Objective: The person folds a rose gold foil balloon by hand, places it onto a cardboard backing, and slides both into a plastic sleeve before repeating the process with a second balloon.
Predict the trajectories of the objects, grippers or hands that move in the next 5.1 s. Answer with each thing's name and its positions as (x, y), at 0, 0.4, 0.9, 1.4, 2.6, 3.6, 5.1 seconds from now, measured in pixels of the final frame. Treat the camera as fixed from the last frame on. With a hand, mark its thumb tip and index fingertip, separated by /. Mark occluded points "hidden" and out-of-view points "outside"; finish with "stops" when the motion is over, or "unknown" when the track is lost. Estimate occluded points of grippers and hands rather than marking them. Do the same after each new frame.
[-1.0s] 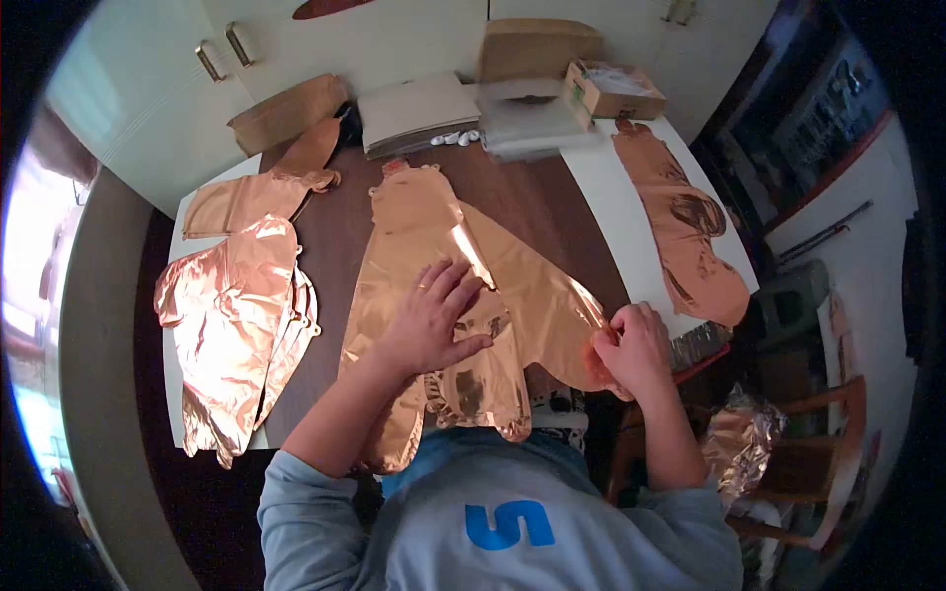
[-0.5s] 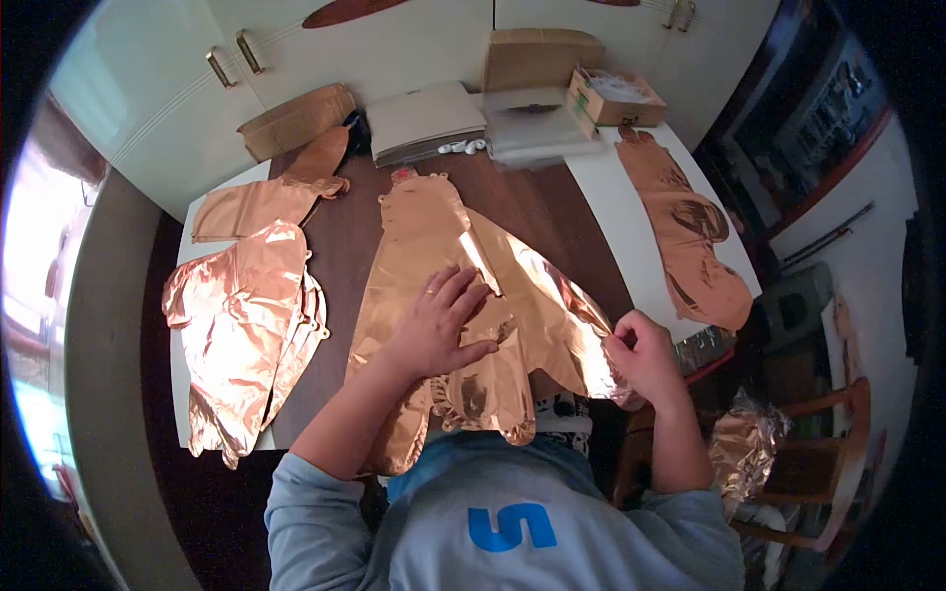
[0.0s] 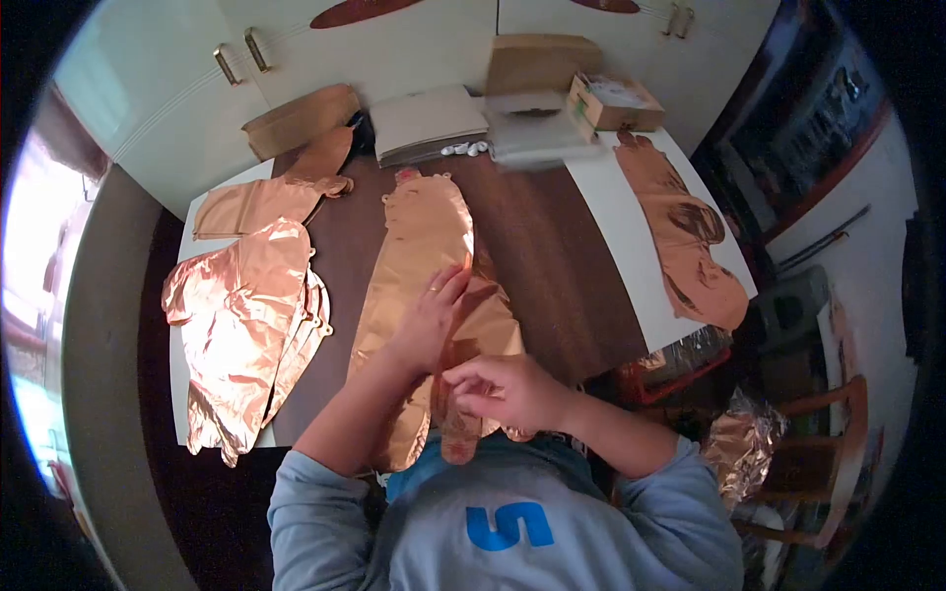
rose gold foil balloon: (436, 313) (436, 316) (446, 317) (448, 319) (442, 314) (457, 306) (462, 307)
left hand: (475, 344)/(487, 282) (462, 321)/(469, 273) (474, 265)/(473, 235) (475, 252)/(463, 226) (417, 428)/(414, 411) (437, 364)/(429, 313) (446, 332)/(413, 271)
right hand: (462, 397)/(455, 380) (489, 333)/(490, 281) (487, 340)/(487, 283) (488, 348)/(485, 290) (505, 374)/(487, 322) (450, 383)/(439, 363) (478, 317)/(471, 291)

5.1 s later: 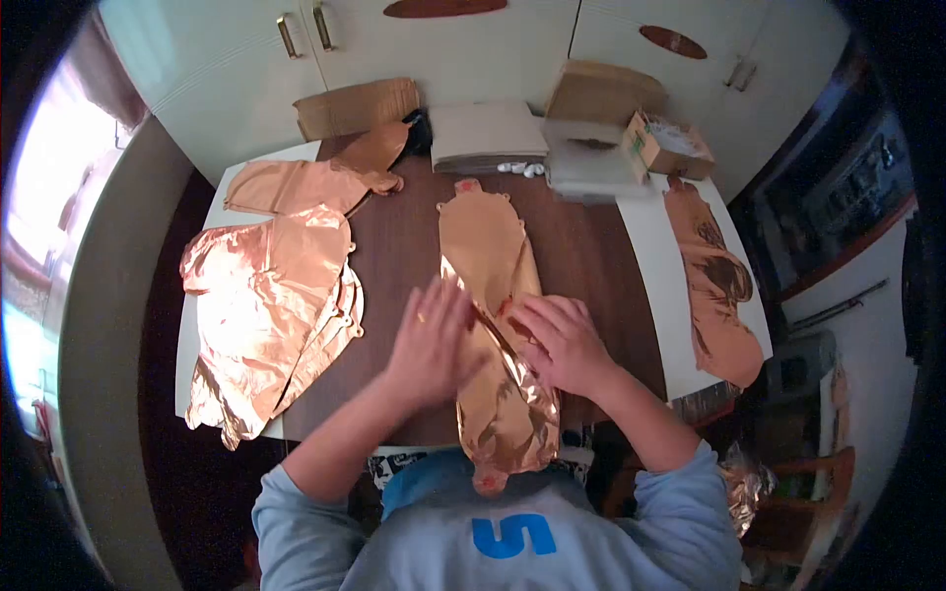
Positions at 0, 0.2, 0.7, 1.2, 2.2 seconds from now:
rose gold foil balloon: (497, 328) (497, 323) (497, 307) stops
left hand: (484, 354)/(461, 288) (500, 384)/(479, 317) (502, 383)/(478, 315) (501, 381)/(478, 314) (446, 173)/(439, 155)
right hand: (520, 345)/(518, 319) (522, 294)/(523, 286) (505, 163)/(511, 147) (486, 161)/(499, 147) (522, 161)/(531, 152)

